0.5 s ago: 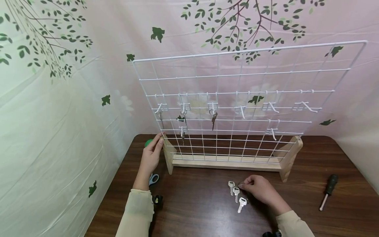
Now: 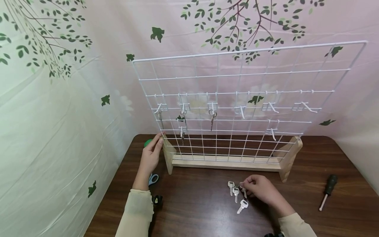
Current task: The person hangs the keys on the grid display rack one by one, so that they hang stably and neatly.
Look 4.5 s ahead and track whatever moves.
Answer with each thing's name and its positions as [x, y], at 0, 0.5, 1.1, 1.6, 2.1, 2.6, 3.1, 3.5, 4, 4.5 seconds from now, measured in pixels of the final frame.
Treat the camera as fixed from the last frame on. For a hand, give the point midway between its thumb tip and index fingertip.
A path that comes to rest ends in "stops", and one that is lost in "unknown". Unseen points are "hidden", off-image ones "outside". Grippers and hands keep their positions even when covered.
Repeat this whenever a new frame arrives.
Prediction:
silver key with ring: [243, 190] [236, 192] [235, 192] [240, 181] [242, 169] [240, 152] [239, 135] [238, 132] [241, 126] [241, 123]
right hand: [246, 189] [240, 189] [236, 190] [237, 180] [244, 163] [251, 146] [249, 128] [246, 125] [247, 123] [255, 138]

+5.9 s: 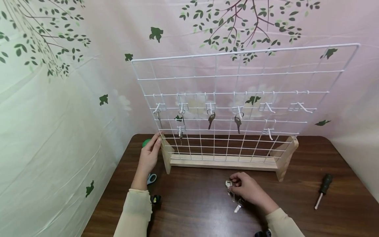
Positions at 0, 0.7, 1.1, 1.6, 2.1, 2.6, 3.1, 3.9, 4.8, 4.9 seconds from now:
silver key with ring: [229, 186] [228, 185] [228, 185] [228, 185] [228, 180] [230, 172] [241, 162] [266, 136] [266, 123] [266, 123]
right hand: [232, 187] [231, 187] [231, 187] [231, 186] [228, 179] [232, 174] [244, 165] [275, 131] [274, 120] [274, 122]

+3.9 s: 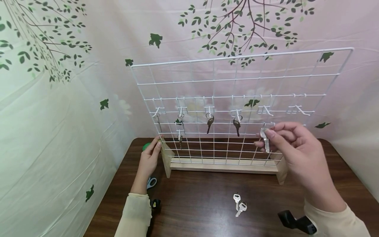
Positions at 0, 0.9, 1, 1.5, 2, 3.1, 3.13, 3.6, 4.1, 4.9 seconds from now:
silver key with ring: [265, 138] [265, 125] [266, 125] [264, 120] stops
right hand: [273, 134] [272, 122] [273, 124] [280, 133] [262, 161] [244, 200] stops

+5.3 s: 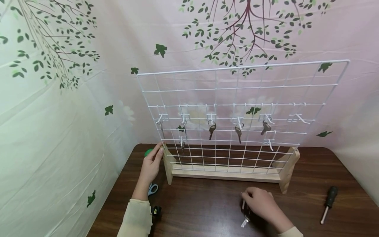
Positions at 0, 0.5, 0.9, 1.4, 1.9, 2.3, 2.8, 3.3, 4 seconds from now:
silver key with ring: [243, 203] [248, 183] [257, 175] [265, 158] [264, 156] [263, 153] [267, 150] stops
right hand: [248, 199] [254, 182] [267, 177] [273, 163] [273, 160] [272, 158] [270, 167] [258, 196] [253, 229]

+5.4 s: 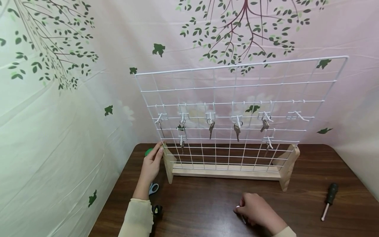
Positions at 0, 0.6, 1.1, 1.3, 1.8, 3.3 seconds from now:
silver key with ring: [240, 212] [239, 215] [239, 211] [242, 196] [278, 154] [291, 125]
right hand: [242, 214] [241, 215] [240, 208] [243, 194] [287, 151] [299, 127]

